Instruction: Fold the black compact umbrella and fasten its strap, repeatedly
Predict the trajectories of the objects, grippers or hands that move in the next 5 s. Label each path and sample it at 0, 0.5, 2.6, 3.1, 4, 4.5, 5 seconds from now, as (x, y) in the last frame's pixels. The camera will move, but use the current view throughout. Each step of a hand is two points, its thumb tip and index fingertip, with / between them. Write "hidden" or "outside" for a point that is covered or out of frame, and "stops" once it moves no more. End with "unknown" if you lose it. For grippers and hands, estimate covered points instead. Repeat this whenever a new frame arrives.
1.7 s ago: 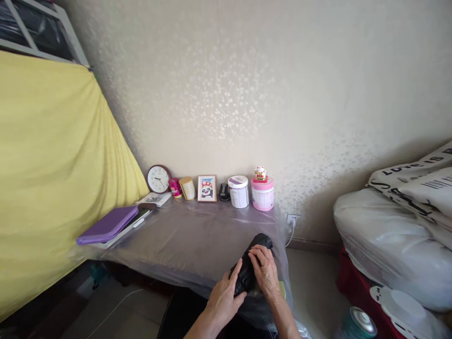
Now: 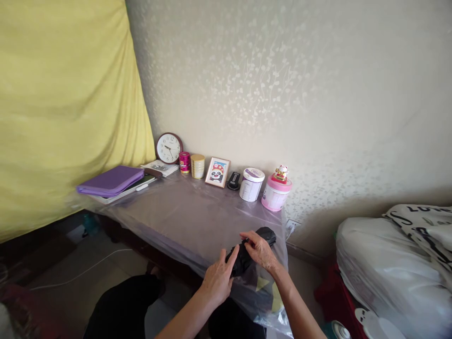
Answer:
black compact umbrella: (247, 252) (252, 250) (261, 235) (255, 246) (252, 253) (253, 261) (253, 263)
left hand: (228, 278)/(237, 247) (225, 275)/(238, 248) (229, 259)/(220, 265) (233, 265)/(225, 273) (230, 271)/(230, 255) (226, 275)/(231, 250) (225, 279)/(230, 253)
right hand: (249, 244)/(239, 235) (268, 256)/(263, 258) unknown

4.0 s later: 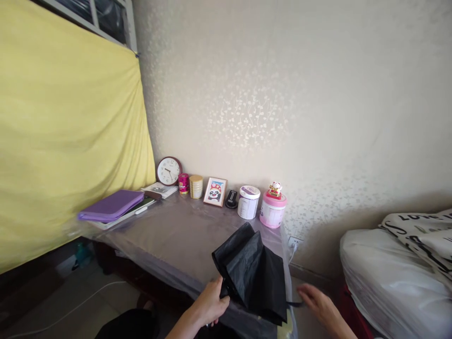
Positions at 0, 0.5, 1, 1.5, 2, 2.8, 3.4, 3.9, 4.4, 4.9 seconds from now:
black compact umbrella: (251, 273) (252, 281) (253, 284) (254, 280) (254, 278) (252, 279) (254, 278) (249, 273) stops
left hand: (230, 295)/(229, 278) (225, 301)/(230, 272) (225, 306)/(228, 275) (222, 313)/(236, 275) (227, 314)/(232, 276) (231, 311)/(231, 273) stops
right hand: (297, 293)/(296, 293) (255, 248)/(246, 242) (243, 240)/(240, 241) (238, 247)/(237, 250) (238, 263)/(233, 263) (265, 240)/(262, 239) (280, 280)/(280, 283) (258, 255)/(258, 253) (238, 252)/(239, 247) (234, 252)/(230, 261)

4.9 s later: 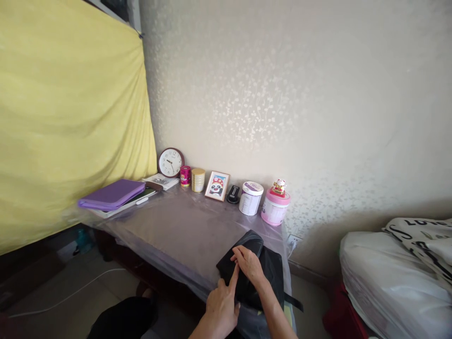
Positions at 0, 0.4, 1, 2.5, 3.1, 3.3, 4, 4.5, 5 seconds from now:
left hand: (232, 306)/(235, 266) (230, 303)/(232, 270) (231, 303)/(228, 268) (230, 301)/(228, 271) (232, 304)/(234, 271) (233, 305)/(239, 270) (225, 300)/(237, 269) (226, 301)/(235, 268) (231, 297)/(233, 266)
right hand: (236, 247)/(232, 256) (237, 264)/(229, 263) (247, 234)/(243, 236) (243, 246)/(246, 238) (236, 246)/(233, 255) (236, 249)/(231, 257) (245, 244)/(239, 242) (272, 243)/(270, 241) (277, 265)/(274, 265)

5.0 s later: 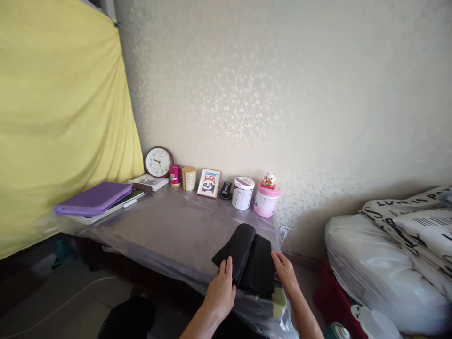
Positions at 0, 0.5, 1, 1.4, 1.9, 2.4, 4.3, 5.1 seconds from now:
left hand: (230, 287)/(230, 257) (228, 283)/(227, 255) (226, 289)/(230, 257) (227, 289)/(230, 261) (231, 292)/(236, 258) (225, 289)/(233, 258) (226, 276)/(222, 252) (224, 285)/(225, 254)
right hand: (271, 252)/(268, 253) (268, 248)/(265, 250) (247, 232)/(247, 229) (238, 233)/(240, 228) (234, 235)/(231, 239) (238, 255)/(231, 251) (266, 250)/(266, 259) (249, 229)/(246, 234)

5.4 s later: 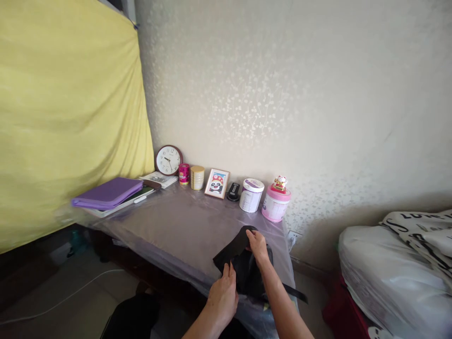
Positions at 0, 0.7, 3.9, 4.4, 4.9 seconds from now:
left hand: (230, 294)/(233, 264) (226, 299)/(240, 263) (235, 286)/(234, 275) (236, 289)/(230, 269) (236, 289)/(228, 267)
right hand: (247, 230)/(246, 231) (239, 238)/(236, 240) (252, 285)/(252, 274) (278, 257)/(272, 257) (273, 246)/(271, 253)

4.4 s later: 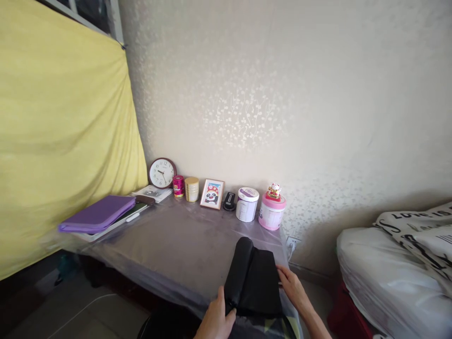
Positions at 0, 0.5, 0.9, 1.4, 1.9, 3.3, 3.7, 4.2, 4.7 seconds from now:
left hand: (234, 310)/(228, 288) (235, 310)/(225, 285) (232, 311)/(222, 280) (232, 312)/(223, 282) (229, 310)/(227, 282) (222, 315)/(232, 278) (223, 318)/(232, 278) (223, 317)/(230, 278) (223, 319)/(230, 286)
right hand: (276, 270)/(270, 270) (270, 259)/(269, 267) (266, 259)/(265, 262) (241, 245)/(241, 245) (235, 248)/(233, 251) (254, 239)/(252, 238) (276, 270)/(272, 272) (255, 258)/(254, 260) (234, 252)/(234, 250)

